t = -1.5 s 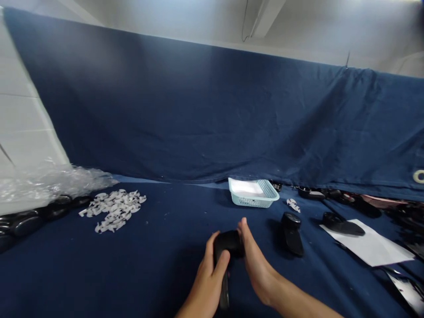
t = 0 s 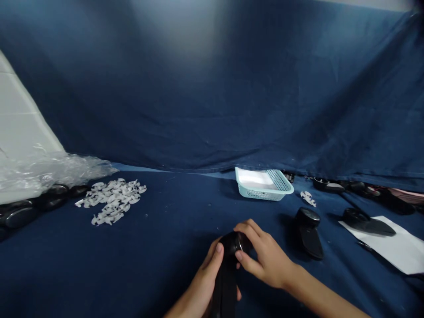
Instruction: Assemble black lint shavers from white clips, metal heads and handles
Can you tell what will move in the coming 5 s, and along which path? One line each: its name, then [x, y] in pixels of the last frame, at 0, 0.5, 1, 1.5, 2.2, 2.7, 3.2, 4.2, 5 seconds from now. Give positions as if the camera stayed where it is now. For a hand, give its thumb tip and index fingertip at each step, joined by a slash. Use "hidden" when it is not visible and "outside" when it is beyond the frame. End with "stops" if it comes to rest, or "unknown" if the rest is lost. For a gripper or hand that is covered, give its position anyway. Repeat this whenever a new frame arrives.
black lint shaver with metal head: [227, 269] [226, 270] [231, 256] [223, 251] [223, 252] [224, 253] [221, 253] [273, 248] [290, 216]
black lint shaver with metal head: [309, 232] [309, 232] [309, 232] [309, 232] [309, 232] [309, 232] [309, 232] [304, 224] [340, 259]
left hand: [220, 242]/[233, 248] [222, 242]/[228, 239] [225, 253]/[239, 253] [213, 243]/[221, 287] [213, 244]/[218, 290] [217, 248]/[215, 295] [212, 247]/[209, 290] [273, 235]/[278, 240] [355, 253]/[336, 213]
right hand: [237, 253]/[232, 234] [233, 239]/[227, 230] [246, 231]/[242, 220] [239, 263]/[238, 213] [240, 265]/[240, 215] [237, 269]/[243, 214] [242, 263]/[239, 218] [303, 214]/[309, 201] [343, 254]/[341, 214]

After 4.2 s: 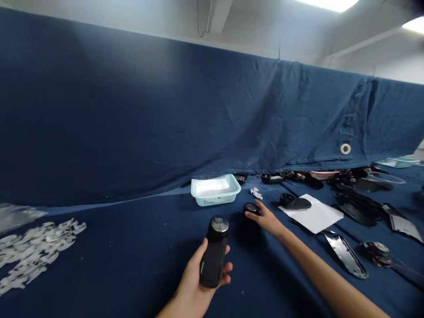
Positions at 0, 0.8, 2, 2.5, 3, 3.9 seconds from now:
black lint shaver with metal head: [214, 254] [229, 218] [229, 218] [229, 218] [229, 218] [228, 230]
black lint shaver with metal head: [252, 221] [261, 244] [248, 266] [245, 282] [228, 280] [168, 280]
left hand: [213, 241]/[222, 244] [257, 236]/[249, 208] [242, 243]/[237, 210] [237, 245]/[247, 230] [215, 277]/[216, 232] [165, 268]/[177, 275]
right hand: [246, 213]/[253, 200] [261, 240]/[252, 207] [248, 243]/[231, 278] [242, 260]/[226, 315] [238, 271]/[227, 259] [218, 238]/[222, 216]

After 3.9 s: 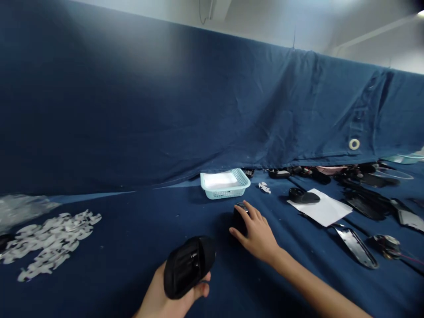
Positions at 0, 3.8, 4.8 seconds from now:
black lint shaver with metal head: [241, 221] [286, 196] [286, 196]
black lint shaver with metal head: [189, 266] [212, 255] [239, 262]
left hand: [188, 254]/[200, 261] [218, 248]/[209, 226] [229, 264]/[216, 236]
right hand: [233, 228]/[235, 207] [266, 223]/[258, 232] [249, 259]/[235, 242]

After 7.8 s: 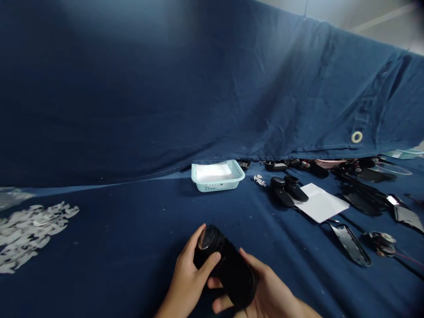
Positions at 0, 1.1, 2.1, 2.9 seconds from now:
black lint shaver with metal head: [227, 265] [233, 267] [220, 242] [201, 275]
left hand: [213, 250]/[204, 227] [205, 246]/[208, 233] [202, 244]/[193, 224] [172, 267]/[186, 242]
right hand: [240, 250]/[209, 288] [239, 258]/[228, 267] [236, 257]/[232, 233] [220, 314]/[215, 285]

